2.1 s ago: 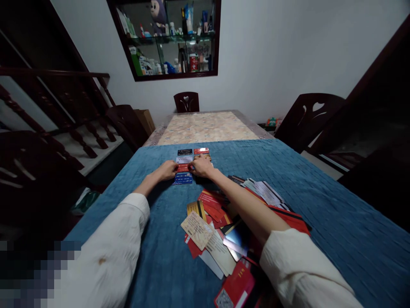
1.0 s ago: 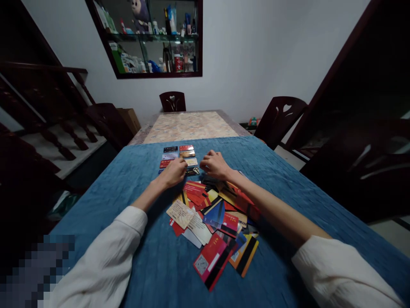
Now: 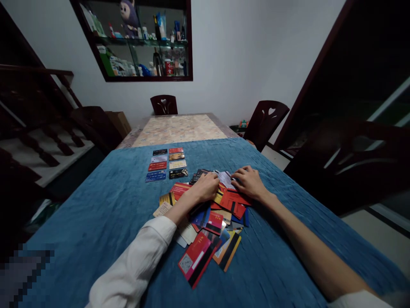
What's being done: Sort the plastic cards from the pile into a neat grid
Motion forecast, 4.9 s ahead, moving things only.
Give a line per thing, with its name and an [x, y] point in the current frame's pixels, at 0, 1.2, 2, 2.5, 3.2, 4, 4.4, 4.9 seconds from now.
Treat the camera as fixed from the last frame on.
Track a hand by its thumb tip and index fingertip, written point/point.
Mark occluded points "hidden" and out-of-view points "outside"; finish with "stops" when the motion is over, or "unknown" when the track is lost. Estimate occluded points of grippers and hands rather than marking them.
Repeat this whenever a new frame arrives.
pale lavender card: [225, 179] [219, 181] [219, 178] [219, 174] [219, 174] [217, 174] stops
left hand: [217, 189]/[217, 189] [213, 186]/[213, 188] [205, 178]/[213, 179] [204, 178]/[212, 179] [209, 174]/[215, 176] [209, 176]/[212, 180] [207, 177]/[211, 178] [204, 174]/[210, 174]
right hand: [232, 181]/[230, 179] [223, 186]/[220, 182] [226, 180]/[221, 177] [228, 175]/[224, 175] [226, 171]/[219, 168] [223, 174]/[218, 172] [225, 174]/[220, 172] [222, 179]/[220, 168]

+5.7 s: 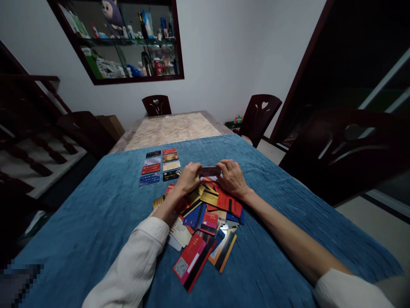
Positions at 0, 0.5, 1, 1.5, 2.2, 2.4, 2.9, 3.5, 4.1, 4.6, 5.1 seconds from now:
pale lavender card: [209, 171] [210, 171] [210, 172] [201, 173] [167, 167] [157, 163] [146, 157] [147, 159] stops
left hand: [198, 172]/[203, 175] [198, 172]/[204, 168] [200, 175]/[204, 169] [194, 175]/[198, 168] [168, 175]/[171, 164] [159, 172]/[162, 162] [148, 167]/[151, 162] [146, 167]/[151, 164] [146, 168]/[151, 166] [146, 167]/[150, 167] [148, 163]/[150, 165]
right hand: [219, 173]/[215, 167] [217, 175]/[215, 167] [217, 175]/[214, 166] [208, 178]/[209, 167] [185, 173]/[180, 161] [176, 169]/[170, 157] [163, 163]/[159, 158] [161, 164]/[159, 162] [161, 164]/[159, 163] [160, 164]/[158, 163] [166, 158]/[164, 157]

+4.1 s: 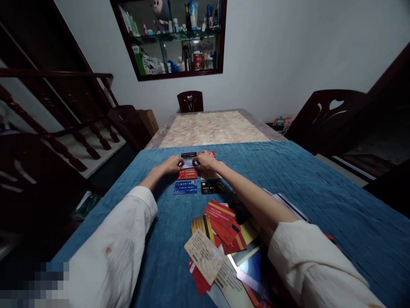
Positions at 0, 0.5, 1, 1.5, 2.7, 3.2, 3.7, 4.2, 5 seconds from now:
glossy gray card: hidden hidden hidden [239, 189] [239, 189] [252, 189] [249, 189] [251, 189] [249, 185]
left hand: [180, 169]/[184, 167] [180, 167]/[184, 167] [183, 164]/[184, 166] [205, 171]/[207, 175] [245, 199]/[252, 197] [244, 200]/[247, 201] [244, 199]/[246, 197] [245, 194]/[243, 198] [237, 186]/[246, 187]
right hand: [197, 167]/[193, 165] [196, 167]/[193, 165] [205, 162]/[202, 160] [235, 171]/[232, 173] [264, 192]/[256, 190] [256, 195]/[249, 190] [256, 197]/[249, 193] [260, 198]/[251, 192] [262, 186]/[256, 186]

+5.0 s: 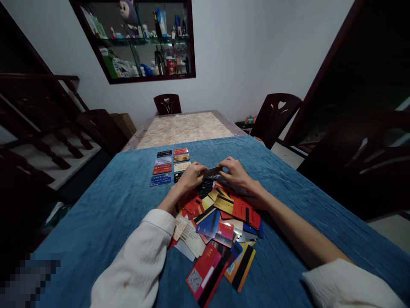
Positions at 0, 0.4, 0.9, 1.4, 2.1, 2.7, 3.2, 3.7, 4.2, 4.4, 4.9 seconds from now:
glossy gray card: [212, 172] [213, 170] [212, 168] [211, 171] [209, 171] [209, 170] [210, 169] [211, 169] [210, 169] [208, 169] [186, 164]
left hand: [202, 173]/[209, 173] [205, 174]/[211, 173] [209, 170]/[212, 169] [203, 173]/[207, 173] [201, 172]/[206, 172] [201, 171]/[203, 171] [201, 171]/[205, 166] [200, 175]/[206, 164] [199, 172]/[205, 162] [196, 173]/[203, 161] [176, 171]/[183, 160]
right hand: [220, 171]/[216, 171] [218, 167]/[214, 165] [214, 169]/[211, 168] [218, 172]/[213, 170] [218, 171]/[212, 168] [217, 174]/[213, 164] [217, 174]/[214, 164] [218, 172]/[215, 163] [218, 172]/[215, 163] [216, 172]/[212, 162] [196, 168]/[190, 159]

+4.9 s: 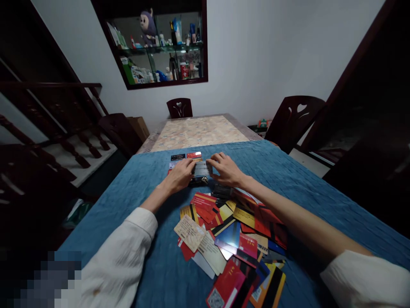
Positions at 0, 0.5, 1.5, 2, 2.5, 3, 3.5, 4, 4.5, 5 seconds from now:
glossy gray card: [201, 169] [180, 162] [176, 163] [176, 163] [176, 163] [177, 163] stops
left hand: [191, 175]/[199, 164] [174, 169]/[178, 165] [170, 169]/[175, 166] [170, 169]/[175, 167] [171, 168]/[175, 168] [172, 169]/[175, 169] [170, 169]/[174, 170] [170, 168]/[174, 169] [181, 170]/[182, 172] [201, 177]/[203, 181]
right hand: [212, 173]/[206, 163] [191, 166]/[187, 161] [185, 166]/[183, 165] [185, 167]/[182, 165] [184, 166]/[183, 166] [184, 165]/[183, 165] [185, 165]/[183, 165] [187, 164]/[184, 164] [201, 165]/[199, 166] [224, 174]/[223, 175]

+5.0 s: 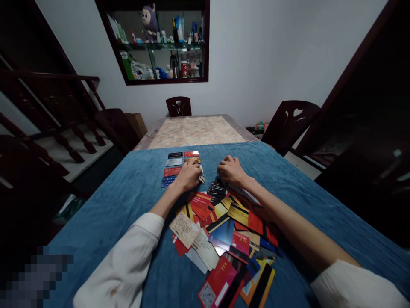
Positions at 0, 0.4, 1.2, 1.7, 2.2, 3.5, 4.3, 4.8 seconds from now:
black plastic card: [218, 186] [218, 186] [220, 183] [220, 181] [219, 181] [220, 180] [221, 174] [220, 175]
left hand: [197, 175]/[199, 179] [212, 186]/[220, 186] [211, 185]/[218, 184] [213, 186]/[217, 185] [213, 187]/[215, 186] [208, 180]/[211, 185] [210, 181]/[214, 183] [212, 174]/[217, 172]
right hand: [220, 173]/[219, 174] [229, 179]/[228, 182] [223, 185]/[223, 181] [224, 187]/[223, 183] [222, 188]/[220, 184] [230, 180]/[224, 180] [226, 170]/[221, 168] [224, 172]/[218, 171]

